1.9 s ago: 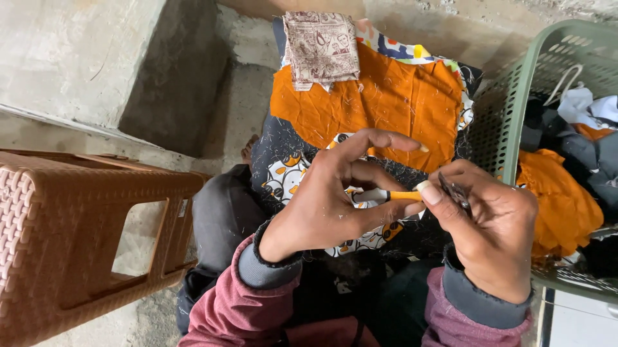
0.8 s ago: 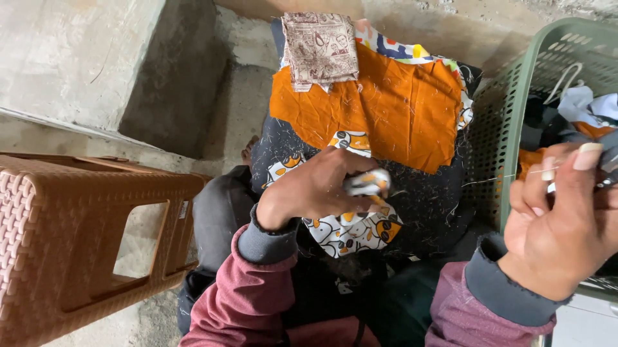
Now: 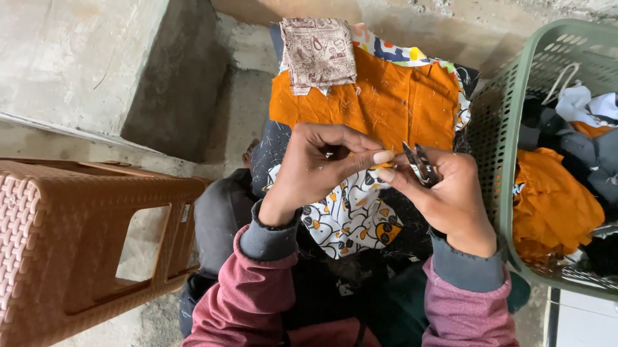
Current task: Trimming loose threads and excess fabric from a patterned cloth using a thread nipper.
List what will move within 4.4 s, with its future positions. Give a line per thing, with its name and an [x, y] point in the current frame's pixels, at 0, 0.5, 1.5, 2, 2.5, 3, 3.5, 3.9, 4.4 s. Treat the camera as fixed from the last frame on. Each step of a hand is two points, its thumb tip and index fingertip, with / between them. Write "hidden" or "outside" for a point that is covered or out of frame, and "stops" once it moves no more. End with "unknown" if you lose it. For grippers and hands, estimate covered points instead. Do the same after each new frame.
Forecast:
white duck-print cloth: [348, 212] [363, 218] [358, 192] [361, 195] [360, 200] [371, 203] [373, 207] [372, 207] [376, 211]
metal thread nipper: [421, 166] [476, 196] [513, 202] [451, 202] [497, 183] [496, 178] [467, 184] [517, 160] [434, 184]
left hand: [383, 161]/[383, 152] [402, 187]/[423, 190] [395, 183]/[358, 171] [397, 211]/[374, 163] [384, 218]/[359, 149] [386, 221]/[364, 131] [397, 227]/[396, 172] [394, 231]/[386, 180] [400, 234]/[407, 189]
right hand: [382, 172]/[384, 164] [456, 206]/[452, 212] [475, 201]/[474, 212] [408, 213]/[417, 207] [451, 183]/[454, 192] [452, 187]/[453, 158] [423, 192]/[424, 196] [468, 149]/[472, 150] [392, 198]/[415, 207]

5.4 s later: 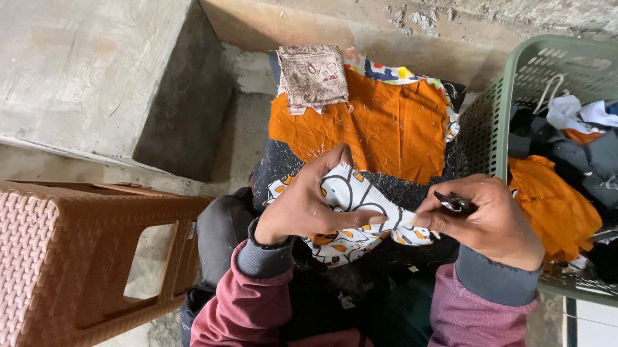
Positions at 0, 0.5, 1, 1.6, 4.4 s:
white duck-print cloth: [352, 210] [346, 213] [341, 219] [338, 214] [312, 195]
metal thread nipper: [454, 203] [479, 190] [508, 169] [575, 156] hidden
long white thread: hidden [416, 203] [420, 181] [467, 173] [512, 177]
left hand: [380, 216]/[338, 186] [378, 216]/[365, 179] [371, 218]/[355, 178] [345, 156]/[330, 180] [290, 123]/[260, 120]
right hand: [415, 224]/[415, 216] [436, 201]/[442, 205] [471, 187]/[475, 190] [546, 177]/[536, 182] outside

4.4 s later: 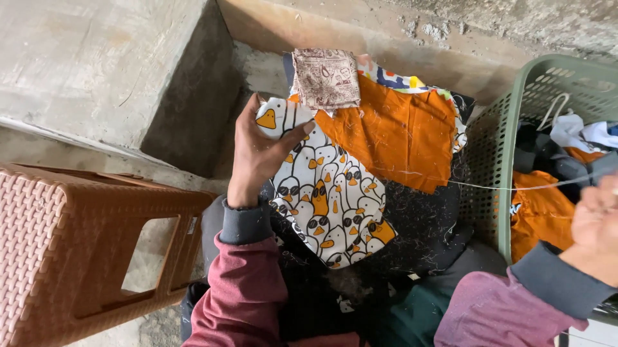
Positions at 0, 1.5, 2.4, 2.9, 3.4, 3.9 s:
white duck-print cloth: [326, 193] [325, 190] [367, 199] [374, 191] [360, 207] [357, 206]
metal thread nipper: hidden [396, 194] [566, 163] [581, 148] [487, 178] [467, 194]
left hand: [310, 121]/[280, 116] [314, 133]/[273, 126] [270, 130]/[236, 139] [294, 180]/[299, 159] [399, 187]/[405, 142] [403, 193]/[398, 188]
right hand: outside [375, 225]/[369, 213] [523, 165]/[539, 186] [544, 138]/[548, 162] [449, 178]/[460, 197] [427, 191]/[442, 212]

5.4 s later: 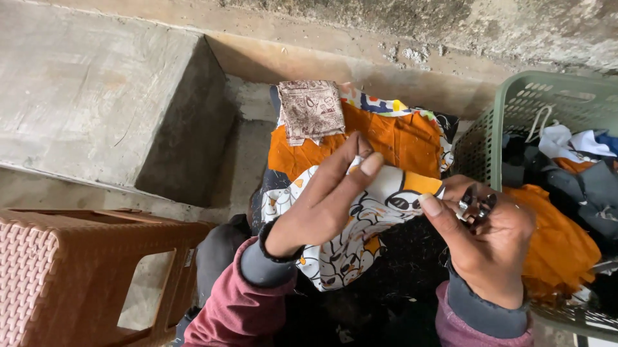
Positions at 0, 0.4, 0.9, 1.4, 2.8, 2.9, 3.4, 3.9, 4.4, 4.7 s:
white duck-print cloth: [355, 220] [351, 199] [338, 204] [349, 202] [353, 199] stops
metal thread nipper: [473, 205] [457, 228] [450, 225] [433, 234] stops
left hand: [377, 159]/[367, 177] [405, 206]/[347, 180] [385, 219]/[331, 190] [395, 223]/[337, 186] [394, 219]/[345, 178] [396, 222]/[345, 179] [395, 220]/[345, 178] [396, 220]/[344, 177] [396, 222]/[344, 180] [397, 224]/[350, 180]
right hand: [428, 197]/[441, 214] [407, 215]/[421, 231] [476, 234]/[459, 224] [445, 222]/[424, 252] [449, 224]/[435, 262] [448, 223]/[433, 261] [448, 222]/[436, 260] [446, 222]/[436, 263] [451, 223]/[425, 237] [447, 221]/[426, 234]

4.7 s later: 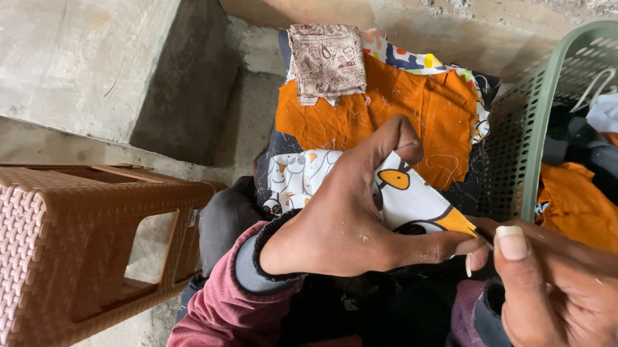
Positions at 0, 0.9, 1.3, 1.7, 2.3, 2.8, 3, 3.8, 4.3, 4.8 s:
metal thread nipper: [485, 239] [480, 237] [478, 236] [479, 235] [485, 235] [483, 234] [483, 234] [482, 235] [491, 229] [516, 239]
left hand: [465, 242]/[396, 170] [467, 249]/[398, 170] [467, 249]/[401, 172] [467, 248]/[402, 171] [467, 240]/[398, 167] [464, 240]/[399, 168] [466, 241]/[399, 167] [463, 241]/[401, 170] [465, 235]/[398, 166] [455, 226]/[415, 173]
right hand: [513, 225]/[474, 233] [507, 221]/[471, 248] [505, 222]/[476, 264] [502, 222]/[475, 261] [509, 219]/[473, 245] [505, 219]/[478, 255] [504, 216]/[477, 257] [500, 217]/[474, 251] [521, 221]/[479, 230] [461, 216]/[473, 211]

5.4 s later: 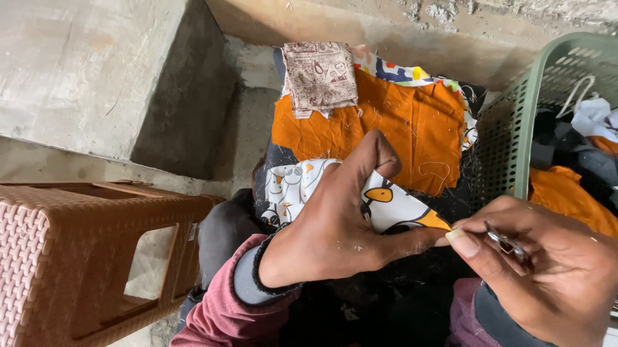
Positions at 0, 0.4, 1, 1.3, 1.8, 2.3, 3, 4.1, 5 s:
white duck-print cloth: [386, 207] [392, 209] [395, 212] [393, 214] [397, 213] [398, 212] [398, 211] [399, 210] [377, 242]
metal thread nipper: [505, 243] [510, 229] [503, 235] [478, 240] [472, 243] [471, 240] [468, 239] [469, 236] [489, 263]
left hand: [441, 234]/[381, 185] [449, 246]/[390, 185] [449, 239]/[387, 188] [455, 249]/[393, 194] [456, 247]/[396, 195] [458, 248]/[393, 190] [455, 242]/[394, 190] [456, 244]/[391, 189] [442, 262]/[403, 220]
right hand: [455, 234]/[460, 231] [464, 216]/[468, 229] [537, 240]/[489, 230] [498, 229]/[466, 260] [486, 234]/[469, 273] [487, 231]/[461, 244] [487, 230]/[470, 261] [490, 226]/[478, 266] [450, 256]/[452, 249]

